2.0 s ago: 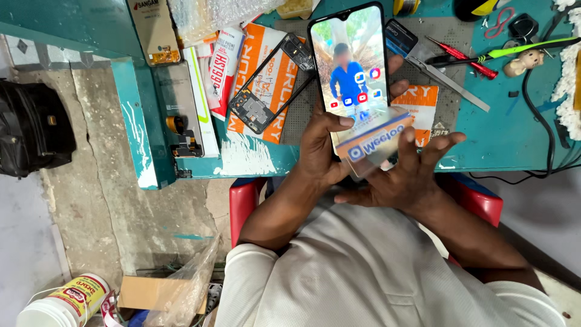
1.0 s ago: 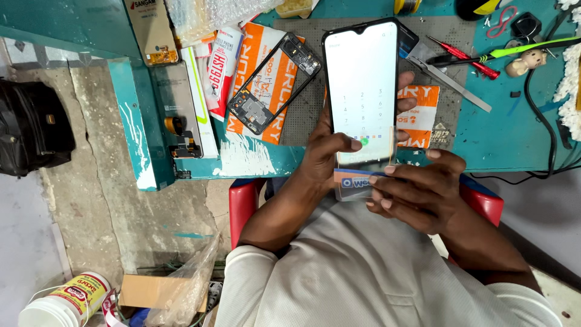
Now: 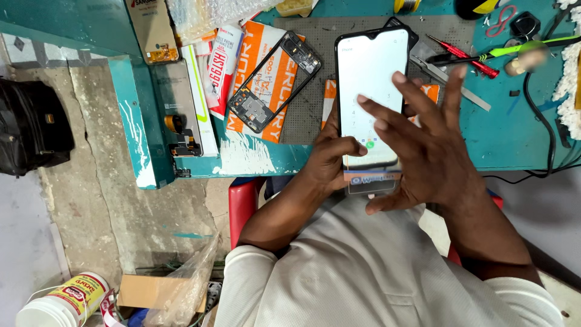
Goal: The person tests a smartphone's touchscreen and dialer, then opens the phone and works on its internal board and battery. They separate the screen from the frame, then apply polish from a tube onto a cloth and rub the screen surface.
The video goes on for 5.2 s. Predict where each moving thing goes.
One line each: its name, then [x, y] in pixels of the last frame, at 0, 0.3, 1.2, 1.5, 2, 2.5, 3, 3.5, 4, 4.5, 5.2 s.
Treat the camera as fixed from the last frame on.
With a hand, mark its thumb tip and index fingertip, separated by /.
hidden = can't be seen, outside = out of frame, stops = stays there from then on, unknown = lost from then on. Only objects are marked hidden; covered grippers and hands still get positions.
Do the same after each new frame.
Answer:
left hand: [356, 157]/[364, 79] [356, 155]/[366, 80] [358, 150]/[377, 68] [357, 149]/[375, 70] [355, 151]/[380, 72] [351, 149]/[382, 72] [354, 151]/[384, 69] [353, 151]/[381, 71] [353, 150]/[378, 72] [354, 150]/[379, 70] [361, 153]/[383, 80]
right hand: [359, 214]/[378, 118] [369, 206]/[405, 121] [358, 205]/[382, 139] [371, 197]/[398, 131] [381, 210]/[408, 143] [389, 218]/[434, 174] [380, 214]/[419, 167] [380, 214]/[418, 166] [375, 221]/[392, 182] [384, 223]/[410, 189] [454, 85]/[440, 111]

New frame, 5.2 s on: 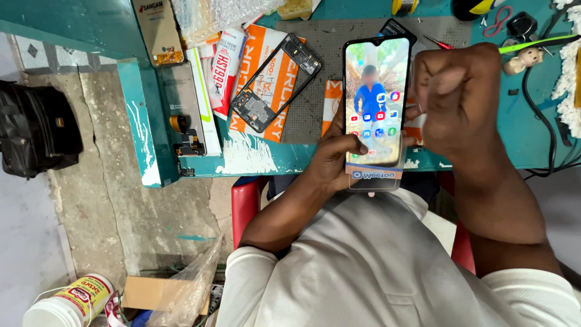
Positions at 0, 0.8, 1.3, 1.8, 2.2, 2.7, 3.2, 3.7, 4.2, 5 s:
black smartphone: [375, 104] [362, 104] [365, 107] [372, 114] [351, 100] [351, 100] [345, 86] [354, 81] [369, 76] [358, 65]
clear Meetoo screen film: [374, 174] [363, 88] [366, 93] [372, 99] [352, 86] [351, 86] [343, 71] [352, 66] [367, 61] hidden
left hand: [362, 153]/[383, 81] [287, 99]/[372, 81] [290, 102]/[369, 84] [292, 105]/[380, 86] [277, 100]/[364, 68] [276, 103]/[366, 69] [276, 100]/[355, 56] [295, 89]/[364, 48] [313, 83]/[375, 45] [294, 64]/[371, 35]
right hand: [450, 82]/[439, 110] [401, 146]/[400, 61] [393, 163]/[369, 114] [455, 101]/outside [371, 214]/[356, 170] [363, 202]/[356, 165] [399, 147]/[407, 102] [385, 143]/[381, 116] [392, 119]/[384, 102] [388, 120]/[397, 88]

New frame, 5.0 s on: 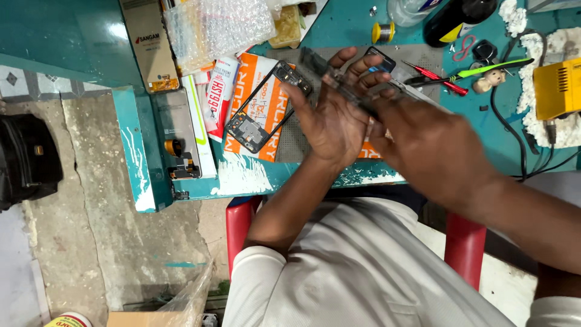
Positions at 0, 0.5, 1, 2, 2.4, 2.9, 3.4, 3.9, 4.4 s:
black smartphone: [343, 87] [330, 109] [348, 133] [356, 135] [356, 134] [356, 135] [356, 137] [332, 130] [345, 132]
orange flex ribbon cable: hidden [336, 114] [348, 148] [357, 151] [358, 150] [358, 152] [358, 154] [330, 144] [348, 143]
left hand: [283, 87]/[353, 61] [273, 98]/[346, 77] [287, 113]/[364, 101] [303, 111]/[378, 105] [304, 110]/[379, 112] [306, 109]/[378, 112] [307, 110]/[378, 114] [264, 113]/[350, 89] [281, 136]/[325, 96]
right hand: [374, 137]/[380, 108] [345, 171]/[352, 139] [369, 113]/[370, 98] [374, 122]/[376, 106] [373, 121]/[378, 105] [375, 123]/[377, 109] [375, 125]/[372, 111] [416, 123]/[415, 109] [384, 150]/[375, 133]

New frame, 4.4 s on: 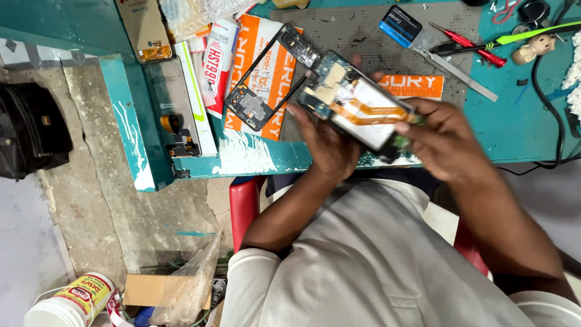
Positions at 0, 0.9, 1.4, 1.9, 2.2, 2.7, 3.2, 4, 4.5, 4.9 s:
black smartphone: [359, 107] [381, 112] [370, 110] [363, 101] [365, 100] [363, 100] [359, 96] [369, 97] [365, 102] [358, 108]
orange flex ribbon cable: [361, 119] [386, 120] [376, 117] [370, 108] [372, 107] hidden hidden [384, 97] [385, 96] [385, 101]
left hand: [288, 111]/[338, 66] [345, 144]/[321, 98] [334, 140]/[314, 100] [335, 138]/[307, 103] [333, 138]/[310, 108] [340, 138]/[341, 121] [342, 138]/[345, 120] [340, 135]/[342, 119] [374, 126]/[383, 101] [378, 133]/[390, 103]
right hand: [400, 128]/[392, 108] [428, 114]/[436, 86] [402, 147]/[438, 97] [415, 121]/[431, 100] [434, 117]/[439, 112] [367, 117]/[365, 108] [384, 125]/[365, 114] [374, 110]/[364, 92] [428, 112]/[431, 106] [403, 106]/[408, 98]

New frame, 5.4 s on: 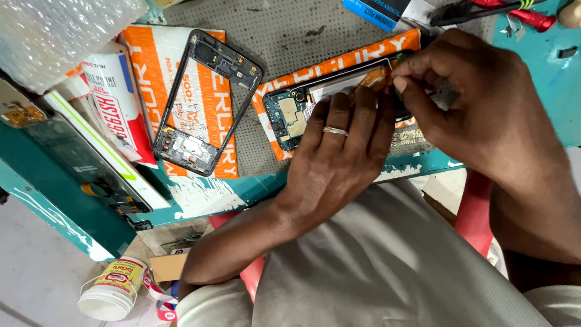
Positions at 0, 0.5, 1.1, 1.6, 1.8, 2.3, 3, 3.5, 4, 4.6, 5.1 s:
black smartphone: [336, 95] [334, 101] [335, 101] [344, 97] [347, 98] [344, 94] [351, 93] [357, 74] [359, 70] [354, 123] [354, 123]
black phone midframe: [208, 103] [208, 103] [208, 103] [208, 103] [208, 103] [208, 103] [208, 103] [208, 103] [208, 103] [208, 103] [211, 78]
orange flex ribbon cable: [374, 82] [372, 80] [373, 81] [382, 79] [363, 95] [358, 104] hidden hidden hidden hidden [318, 55]
left hand: [370, 126]/[373, 89] [378, 117]/[372, 88] [378, 120]/[375, 87] [352, 108]/[366, 70] [346, 116]/[341, 83] [322, 131]/[310, 102] [322, 115]/[316, 35] [325, 99]/[328, 20] [335, 92]/outside [295, 109]/[242, 56] [241, 97]/[168, 67]
right hand: [400, 84]/[405, 68] [406, 80]/[413, 67] [410, 82]/[409, 67] [423, 87]/[436, 64] [390, 96]/[397, 62] [360, 119]/[361, 95] [384, 120]/[366, 108] [374, 93]/[360, 81] [429, 80]/[427, 65] [397, 23]/[389, 19] [435, 42]/[433, 27]

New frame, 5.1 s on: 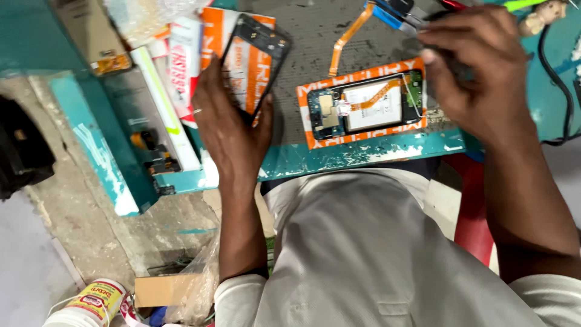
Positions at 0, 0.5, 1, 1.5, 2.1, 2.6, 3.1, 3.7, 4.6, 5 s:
black smartphone: [365, 104] [365, 104] [365, 106] [365, 106] [364, 106] [364, 108] [366, 108] [363, 107] [364, 104] [354, 109]
black phone midframe: [249, 69] [234, 79] stops
left hand: [265, 98]/[214, 60] [314, 129]/[281, 87] [335, 142]/[307, 94] [334, 143]/[310, 97] [344, 143]/[321, 98] [362, 137]/[349, 96] [363, 137]/[350, 96] [379, 133]/[405, 104] [335, 138]/[315, 103] [336, 142]/[317, 107]
right hand: [427, 58]/[425, 46] [413, 132]/[429, 110] [421, 118]/[429, 109] [448, 94]/[448, 88] [442, 89]/[442, 84] [423, 88]/[425, 86] [413, 87]/[422, 74] [421, 82]/[418, 77] [412, 80]/[419, 70] [353, 124]/[352, 100]

